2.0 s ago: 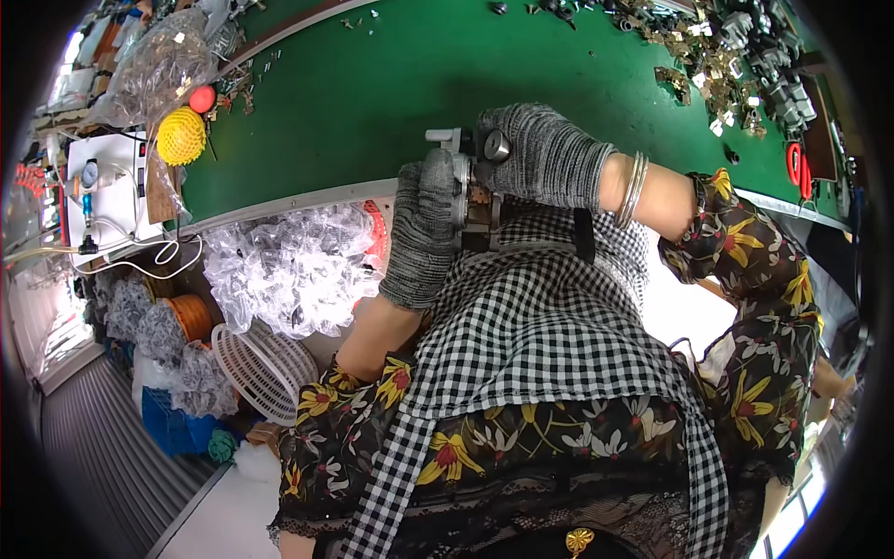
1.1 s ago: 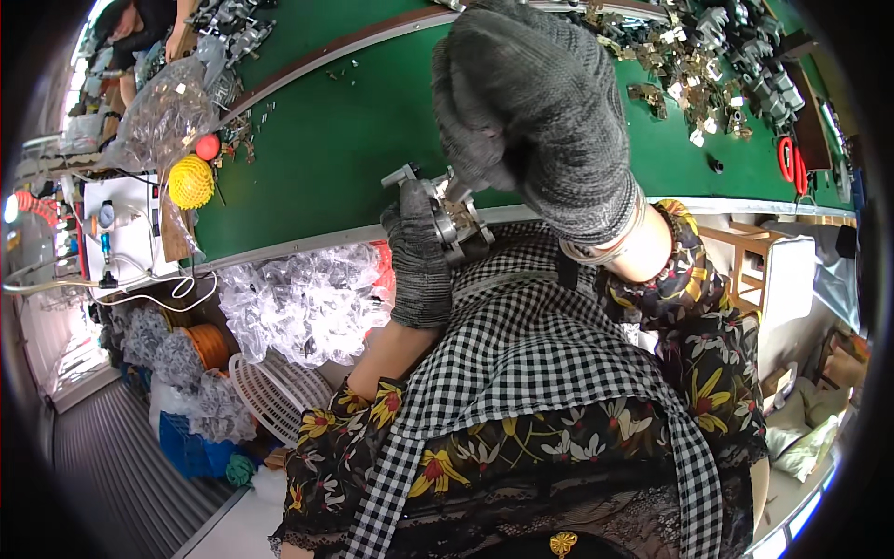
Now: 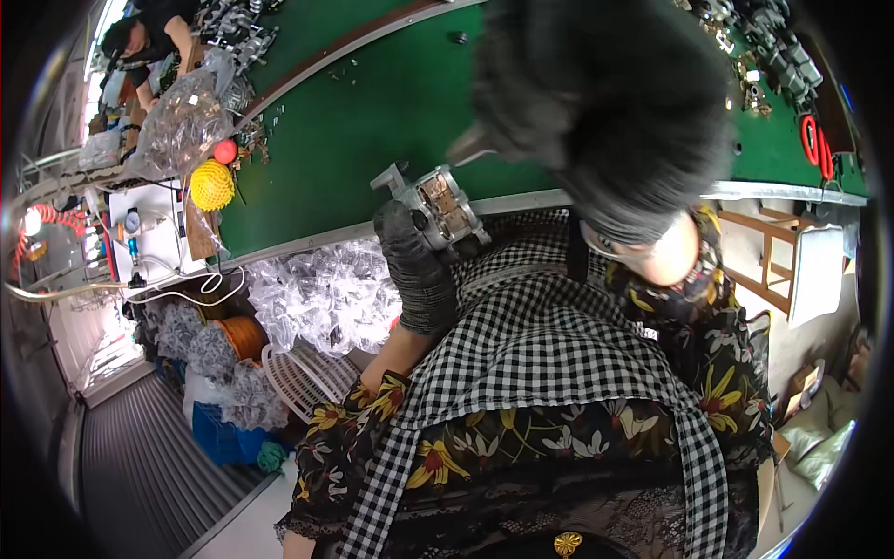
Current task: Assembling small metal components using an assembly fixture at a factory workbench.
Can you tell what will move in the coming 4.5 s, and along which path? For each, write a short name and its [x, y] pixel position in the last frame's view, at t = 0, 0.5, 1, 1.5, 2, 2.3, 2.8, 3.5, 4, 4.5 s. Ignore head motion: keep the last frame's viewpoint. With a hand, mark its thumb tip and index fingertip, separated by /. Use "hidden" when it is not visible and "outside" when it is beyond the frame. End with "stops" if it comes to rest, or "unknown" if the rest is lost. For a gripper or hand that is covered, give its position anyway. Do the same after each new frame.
steel rod tool: [472, 145] [393, 219] [408, 177] [431, 194] [676, 136] [677, 145] [664, 139] [683, 175] [686, 161] [636, 238]
silver caliper casting: [439, 210] [420, 220] [390, 213] [429, 223] [421, 84] outside hidden hidden hidden hidden
silver caliper casting: hidden hidden hidden hidden hidden hidden hidden hidden outside [521, 139]
brass spring clip: [446, 203] [426, 209] [428, 212] [431, 215] [428, 78] hidden hidden hidden hidden hidden
left hand: [399, 210]/[414, 186] [453, 228]/[422, 210] [455, 222]/[432, 207] [421, 224]/[414, 213] [378, 63]/[426, 54] outside outside outside outside [453, 60]/[509, 87]
right hand: [600, 33]/[544, 100] [410, 150]/[379, 107] [360, 221]/[343, 211] [503, 78]/[511, 131] [637, 109]/[631, 135] [636, 111]/[636, 135] [636, 109]/[643, 131] [658, 141]/[658, 156] [721, 59]/[698, 64] [570, 128]/[544, 134]

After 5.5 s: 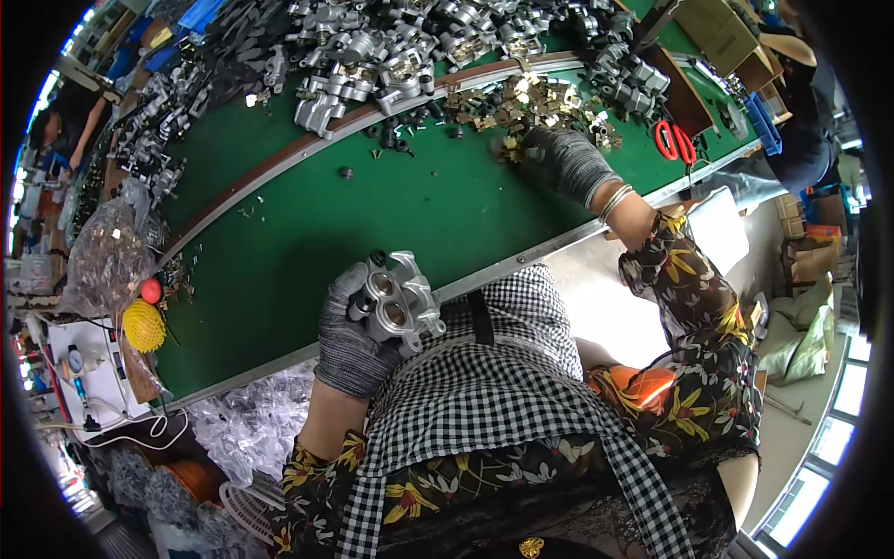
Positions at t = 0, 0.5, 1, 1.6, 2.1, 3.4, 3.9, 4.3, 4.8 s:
steel rod tool: [534, 154] hidden hidden hidden hidden [364, 304] [361, 307] [368, 313] [379, 324]
silver caliper casting: [398, 300] [410, 303] [409, 303] [393, 280] [389, 264] [371, 361] stops
brass spring clip: hidden hidden hidden hidden [555, 74] [383, 352] [381, 359] [391, 361] [392, 357]
left hand: [354, 266]/[384, 265] [367, 273]/[396, 266] [365, 270]/[392, 272] [359, 254]/[386, 257] [366, 242]/[390, 239] [322, 326]/[366, 321] [329, 326]/[369, 321] [331, 328]/[363, 324] [334, 330]/[371, 325]
right hand: [526, 164]/[530, 145] [535, 148]/[546, 140] [541, 89]/[551, 91] [561, 67]/[568, 64] [556, 57]/[563, 59] [376, 330]/[377, 322] [376, 342]/[376, 331] [386, 332]/[385, 331] [390, 330]/[387, 333]

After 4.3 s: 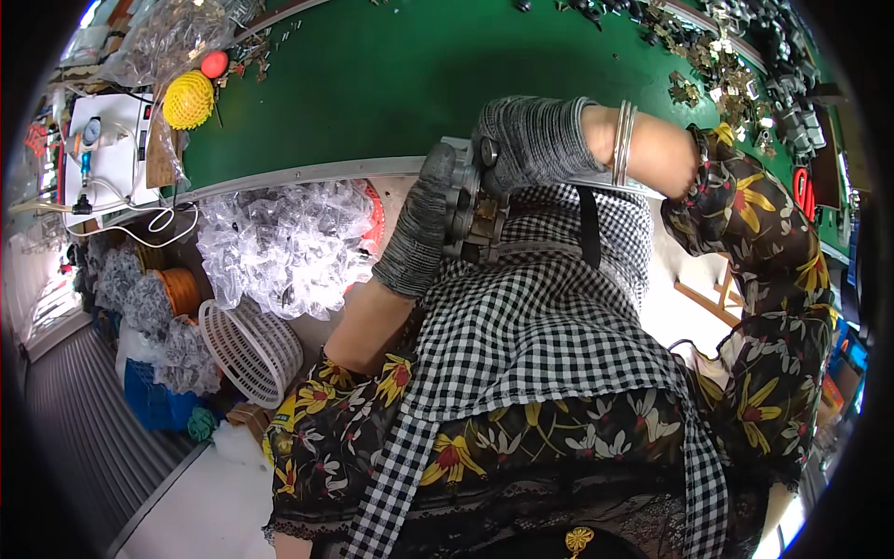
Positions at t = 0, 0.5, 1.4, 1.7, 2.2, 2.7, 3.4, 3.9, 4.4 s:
steel rod tool: [487, 148] [492, 166] [551, 149] [564, 95] [561, 104] [673, 155] [703, 186] [739, 171] [749, 189]
silver caliper casting: [469, 207] [473, 201] [491, 192] [480, 198] [481, 198] [508, 169] outside hidden hidden
brass spring clip: [486, 212] [490, 209] [504, 186] [506, 182] [512, 173] [518, 163] hidden hidden hidden
left hand: [439, 144]/[469, 160] [443, 145]/[480, 164] [459, 161]/[493, 154] [509, 207]/[494, 160] [498, 178]/[486, 151] [466, 147]/[507, 136] outside outside [772, 124]/[792, 112]
right hand: [499, 177]/[495, 177] [504, 178]/[495, 180] [643, 125]/[558, 59] [481, 115]/[460, 55] [482, 115]/[457, 81] [732, 96]/[744, 118] [758, 138]/[731, 161] [754, 142]/[733, 154] [756, 157]/[743, 174]

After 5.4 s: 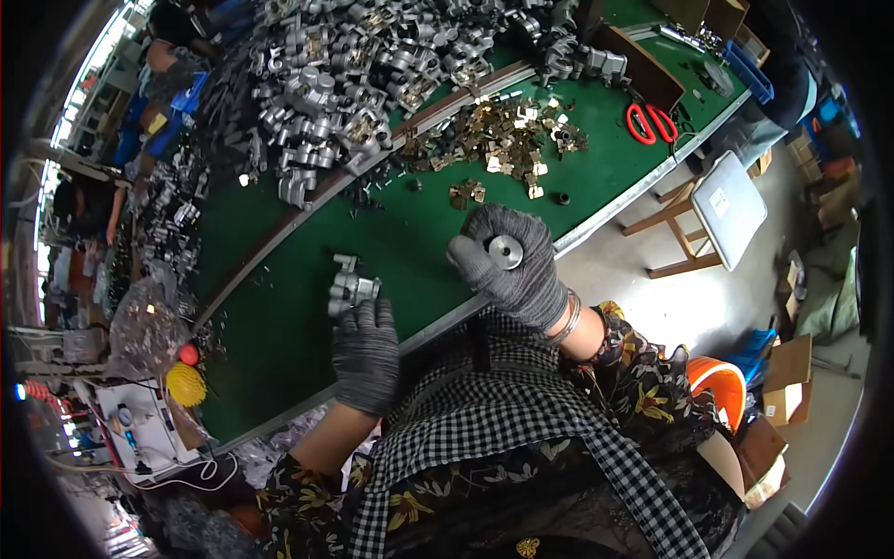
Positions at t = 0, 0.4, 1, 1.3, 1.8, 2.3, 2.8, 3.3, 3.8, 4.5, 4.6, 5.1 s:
steel rod tool: [504, 253] [569, 207] [560, 163] [560, 163] [485, 134] [397, 298] [340, 348] [415, 345] [395, 346] stops
silver caliper casting: [352, 286] [365, 286] [371, 285] [367, 288] [366, 294] [369, 348] [365, 393] [371, 386] stops
brass spring clip: hidden hidden hidden hidden [457, 154] [357, 334] [361, 388] [367, 380] [379, 387] [371, 393] [370, 393] [364, 388]
left hand: [382, 325]/[375, 293] [346, 264]/[330, 254] [368, 263]/[363, 253] [363, 265]/[359, 253] [355, 271]/[366, 264] [344, 332]/[373, 321] [331, 378]/[357, 364] stops
right hand: [450, 247]/[472, 251] [472, 151]/[480, 135] [491, 175]/[484, 167] [476, 195]/[462, 187] [461, 151]/[452, 138] [360, 323]/[351, 310] [346, 371]/[345, 363] [367, 360]/[356, 362] [359, 369]/[359, 360] [354, 374]/[351, 364] [352, 373]/[348, 363] [345, 372]/[341, 354]

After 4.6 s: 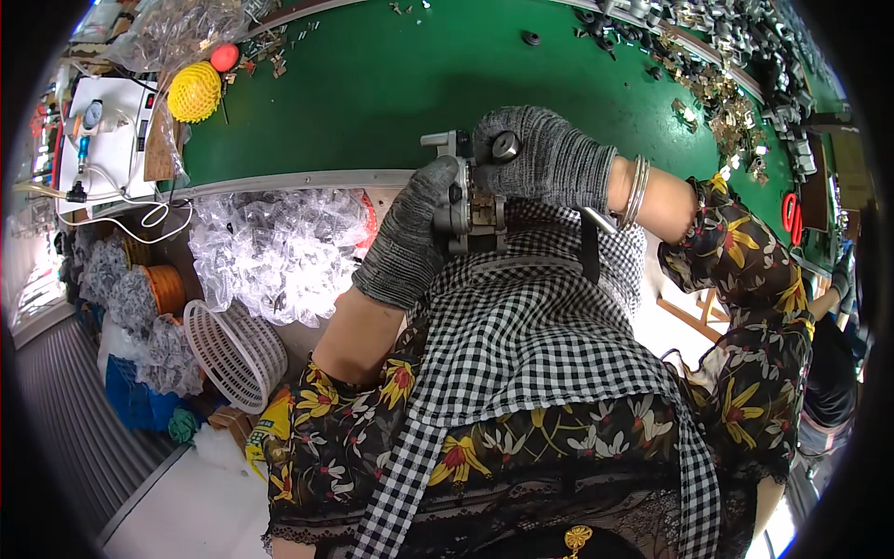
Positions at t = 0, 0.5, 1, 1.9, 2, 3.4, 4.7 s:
steel rod tool: [552, 183] [558, 180] [505, 158] [552, 112] [645, 127] [749, 182] [778, 227]
silver caliper casting: [469, 203] [469, 200] [469, 198] [463, 210] [480, 192] outside hidden
brass spring clip: [482, 211] [481, 201] [480, 191] hidden hidden hidden hidden
left hand: [443, 153]/[475, 167] [446, 158]/[471, 165] [435, 152]/[453, 158] [444, 151]/[466, 156] [434, 151]/[460, 156] outside [792, 166]/[802, 170]
right hand: [482, 174]/[477, 161] [480, 167]/[477, 145] [556, 43]/[546, 107] [455, 130]/[455, 78] [544, 116]/[522, 58] [746, 153]/[732, 168] [750, 186]/[744, 197]

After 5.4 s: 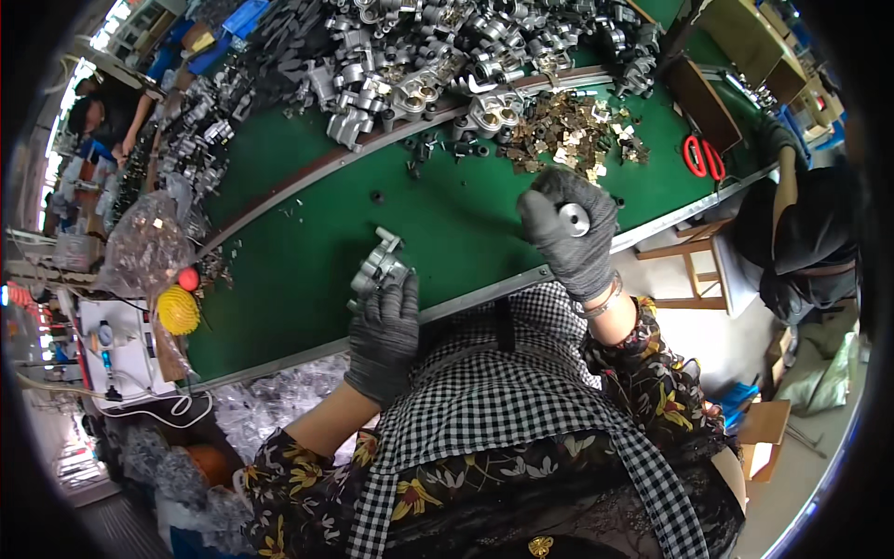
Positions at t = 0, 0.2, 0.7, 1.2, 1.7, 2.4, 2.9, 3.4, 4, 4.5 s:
steel rod tool: [573, 219] [560, 215] [549, 155] [525, 207] [485, 291] [503, 287] [463, 206] [482, 224] [392, 300] [400, 299]
silver caliper casting: [380, 266] [400, 256] [414, 253] [401, 264] [394, 306] [361, 325] [382, 332] [380, 345] [401, 336] [403, 332]
brass spring clip: hidden hidden hidden hidden [422, 275] [430, 226] [448, 231] [420, 264] [403, 342] [409, 338]
left hand: [400, 305]/[407, 272] [414, 305]/[409, 272] [423, 243]/[415, 233] [401, 248]/[409, 241] [370, 300]/[397, 281] [338, 319]/[355, 303] [359, 327]/[377, 311] [357, 337]/[382, 319] [369, 316]/[394, 311] [381, 308]/[404, 311]
right hand: [522, 194]/[532, 210] [551, 168]/[555, 161] [547, 168]/[548, 149] [534, 163]/[536, 155] [434, 272]/[417, 251] [444, 213]/[443, 220] [455, 224]/[451, 216] [425, 246]/[423, 235] [390, 320]/[391, 313] [405, 314]/[403, 301]

